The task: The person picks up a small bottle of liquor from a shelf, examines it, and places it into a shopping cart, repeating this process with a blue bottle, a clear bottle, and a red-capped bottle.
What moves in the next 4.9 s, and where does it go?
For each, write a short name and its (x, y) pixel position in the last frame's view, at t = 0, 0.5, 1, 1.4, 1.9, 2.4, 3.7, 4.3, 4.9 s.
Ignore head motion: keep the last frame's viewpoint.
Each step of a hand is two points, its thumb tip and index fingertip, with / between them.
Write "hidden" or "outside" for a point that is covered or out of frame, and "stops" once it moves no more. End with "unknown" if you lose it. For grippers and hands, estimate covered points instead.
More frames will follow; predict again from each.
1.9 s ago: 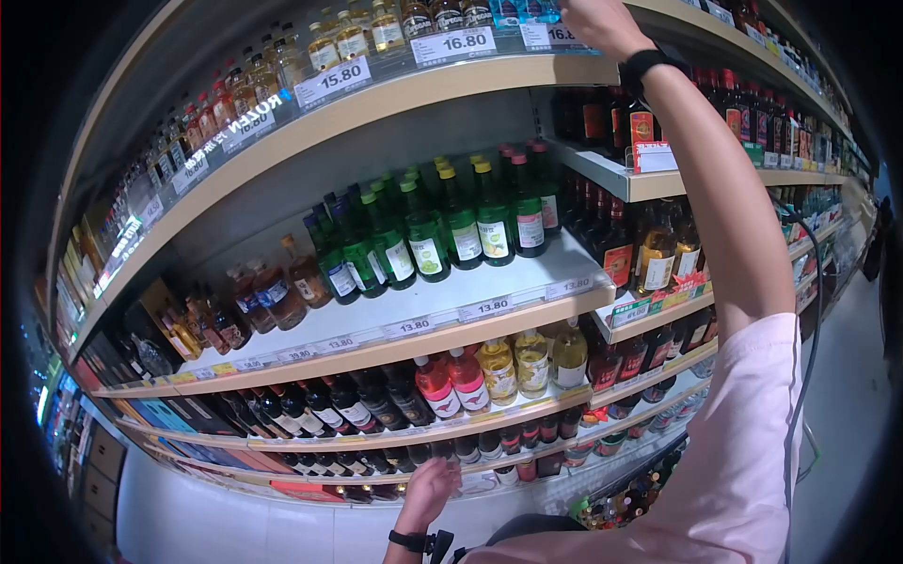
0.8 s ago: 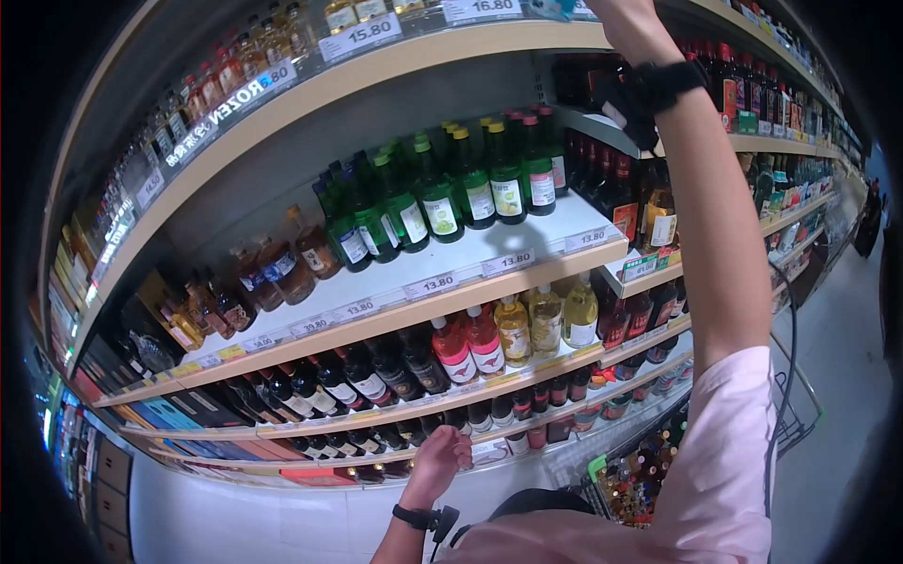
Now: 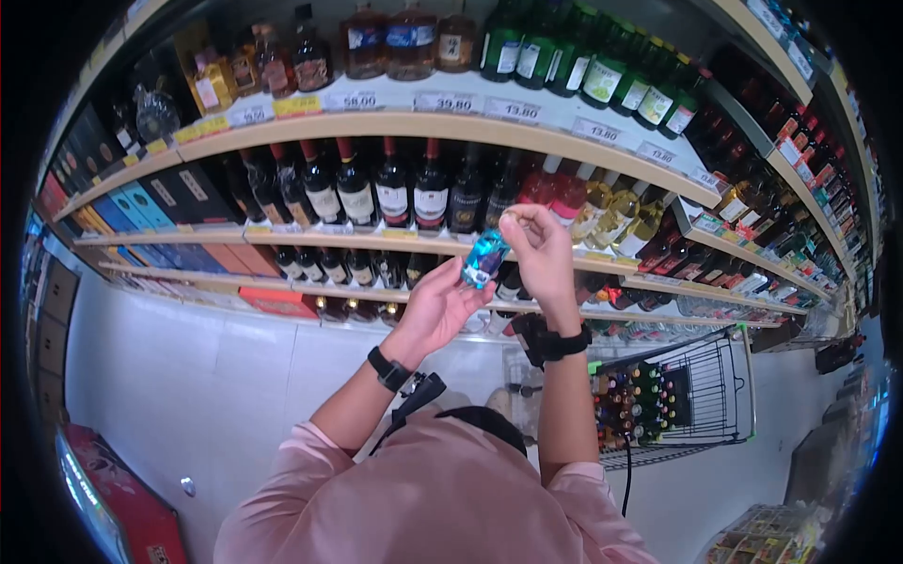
small blue liquor bottle: (485, 258) (466, 270) (452, 272) (450, 271) (487, 282) (551, 301) (654, 323) (643, 401) (582, 441)
left hand: (452, 255)/(480, 257) (440, 271)/(474, 281) (451, 294)/(440, 270) (458, 294)/(433, 270) (461, 280)/(489, 278) (532, 315)/(540, 303) (638, 320)/(638, 320) (623, 350)/(624, 347) (610, 361)/(609, 359)
right hand: (505, 220)/(507, 214) (480, 233)/(485, 220) (470, 239)/(458, 220) (483, 236)/(468, 223) (505, 242)/(494, 230) (579, 270)/(566, 256) (676, 308)/(667, 296) (656, 399)/(651, 405) (586, 437)/(588, 440)

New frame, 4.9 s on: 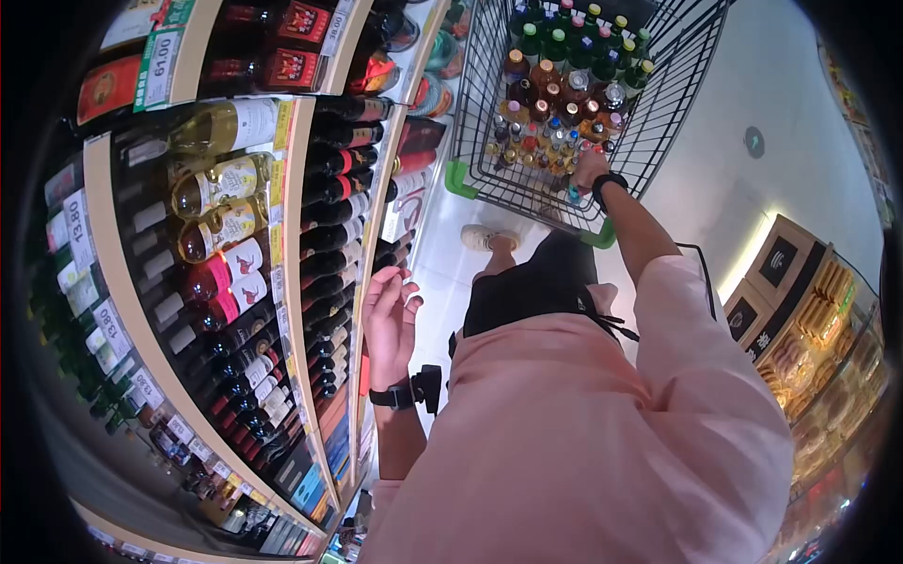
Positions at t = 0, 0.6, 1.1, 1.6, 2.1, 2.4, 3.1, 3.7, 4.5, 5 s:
left hand: (394, 280)/(394, 269) (406, 285)/(406, 277) (414, 286)/(415, 276) (412, 288)/(411, 279) (409, 290)/(406, 279) (387, 288)/(386, 278) (331, 315)/(334, 304) (302, 373)/(302, 367) (256, 383)/(257, 380) (245, 393)/(249, 389)
right hand: (574, 181)/(581, 177) (570, 187)/(577, 185) (574, 173)/(578, 171) (578, 174)/(579, 171) (577, 178)/(581, 166) (583, 172)/(582, 162) (514, 95)/(514, 97) unknown

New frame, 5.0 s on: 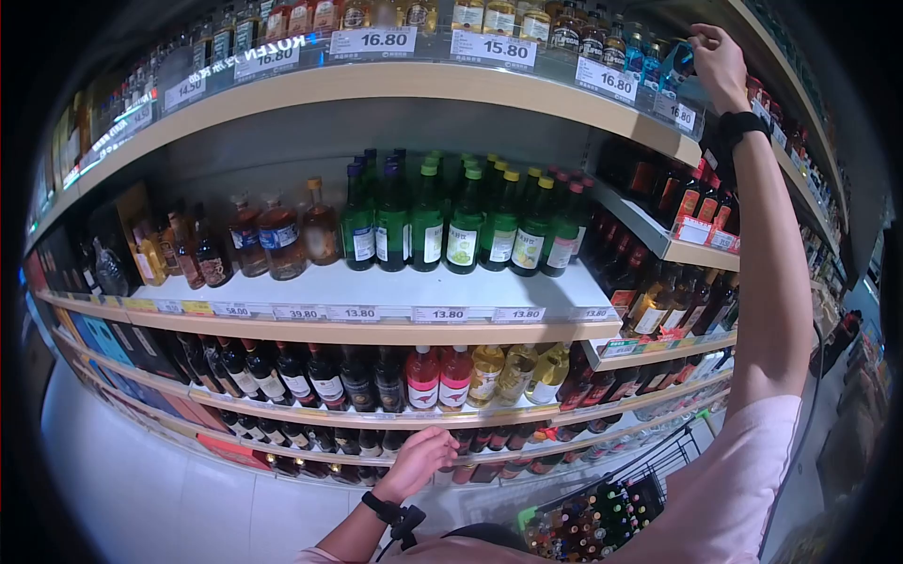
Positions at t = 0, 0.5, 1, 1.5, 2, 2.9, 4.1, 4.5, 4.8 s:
small blue liquor bottle: (680, 62) (641, 188) (557, 394) (577, 424) (592, 435) (602, 452) (622, 520) (595, 553) outside
left hand: (442, 435)/(449, 440) (492, 433)/(488, 429) (551, 416)/(568, 404) (570, 436)/(599, 444) (593, 456)/(597, 445) (605, 465)/(618, 471) (615, 528)/(616, 514) (583, 519)/(585, 513) (565, 516)/(565, 514)
right hand: (690, 34)/(691, 24) (684, 158)/(679, 147) (602, 378)/(596, 363) (631, 407)/(622, 404) (643, 421)/(629, 408) (654, 436)/(641, 431) (655, 515)/(647, 521) (606, 553)/(606, 560) (556, 561)/outside

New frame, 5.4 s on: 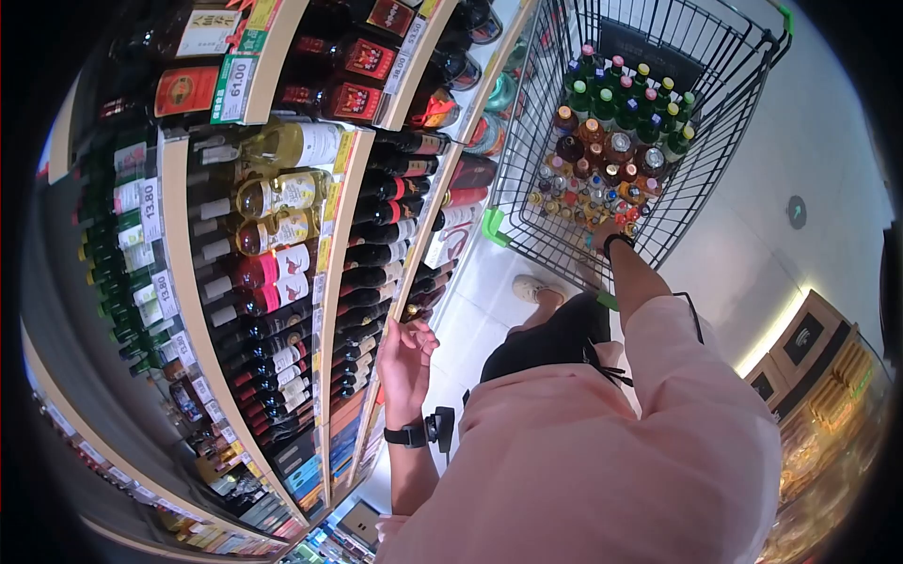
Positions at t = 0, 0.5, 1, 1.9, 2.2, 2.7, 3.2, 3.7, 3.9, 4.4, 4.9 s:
wire shopping cart with green corners: (621, 130) (621, 130) (621, 130) (621, 130) (609, 174) (597, 191) (602, 203) (610, 208) (598, 217) (586, 225) (581, 236)
left hand: (385, 322)/(410, 339) (425, 294)/(447, 305) (442, 290)/(456, 298) (416, 366)/(426, 370) (418, 426)/(427, 428) (445, 463)/(455, 464) (503, 409)/(507, 402) (553, 360)/(547, 347) (558, 363)/(546, 352) (574, 383)/(556, 372) (555, 385)/(538, 376)
right hand: (601, 247)/(606, 250) (590, 241)/(595, 242) (588, 238)/(591, 238) (572, 238)/(576, 244) (562, 287)/(566, 265) (571, 315)/(572, 273) (568, 322)/(568, 320) (769, 97)/(765, 73) (779, 78)/(777, 48) (757, 87)/(755, 57) (761, 103)/(760, 83)

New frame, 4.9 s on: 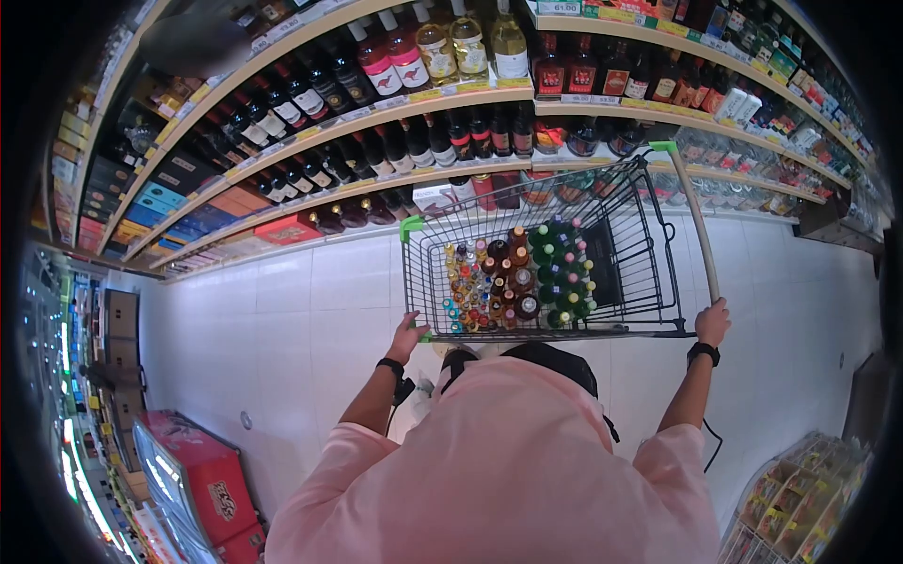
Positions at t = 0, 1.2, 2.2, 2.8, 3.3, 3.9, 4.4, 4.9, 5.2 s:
wire shopping cart with green corners: (543, 265) (513, 263) (486, 249) stops
left hand: (426, 326)/(419, 311) (388, 329)/(390, 323) (360, 313)/(363, 305) (350, 313)/(352, 305) (335, 335)/(339, 329) (311, 327)/(312, 325) (288, 350)/(293, 349) (242, 358)/(245, 359) (221, 364)/(222, 364)
right hand: (708, 310)/(718, 302) (688, 300)/(693, 305) (652, 294)/(662, 284) (636, 292)/(651, 275) (523, 310)/(520, 308) (502, 287)/(500, 284) (471, 288)/(471, 291) (419, 298)/(422, 297) (373, 317)/(387, 307)

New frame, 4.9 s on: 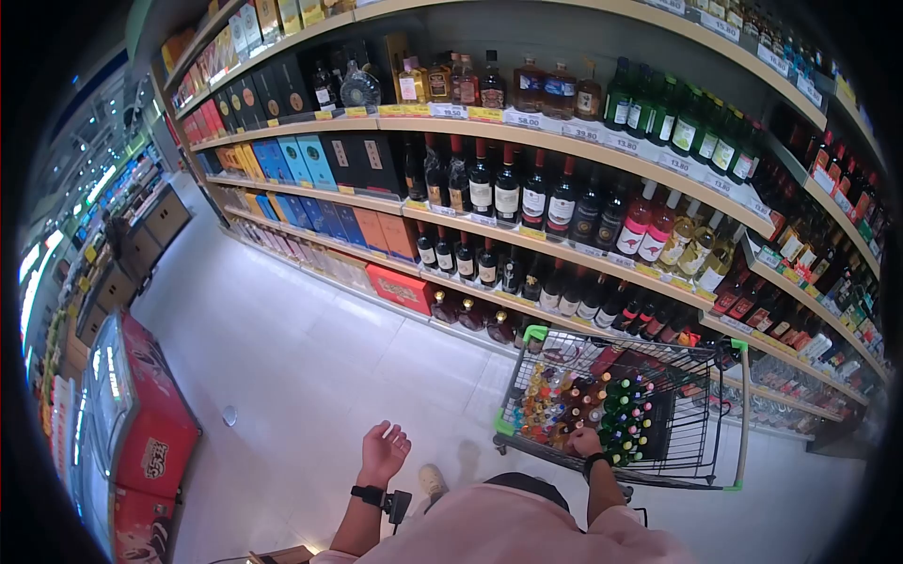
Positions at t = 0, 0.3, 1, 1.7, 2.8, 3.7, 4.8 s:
left hand: (385, 423)/(388, 425) (331, 404)/(332, 404) (312, 375)/(313, 377) (338, 273)/(337, 285) (346, 208)/(347, 210) (352, 209)/(351, 209) (350, 200)/(350, 202)
right hand: (570, 440)/(570, 439) (519, 439)/(531, 435) (501, 414)/(510, 413) (504, 401)/(514, 404) (490, 391)/(517, 398) (485, 386)/(518, 396) (495, 385)/(521, 394)

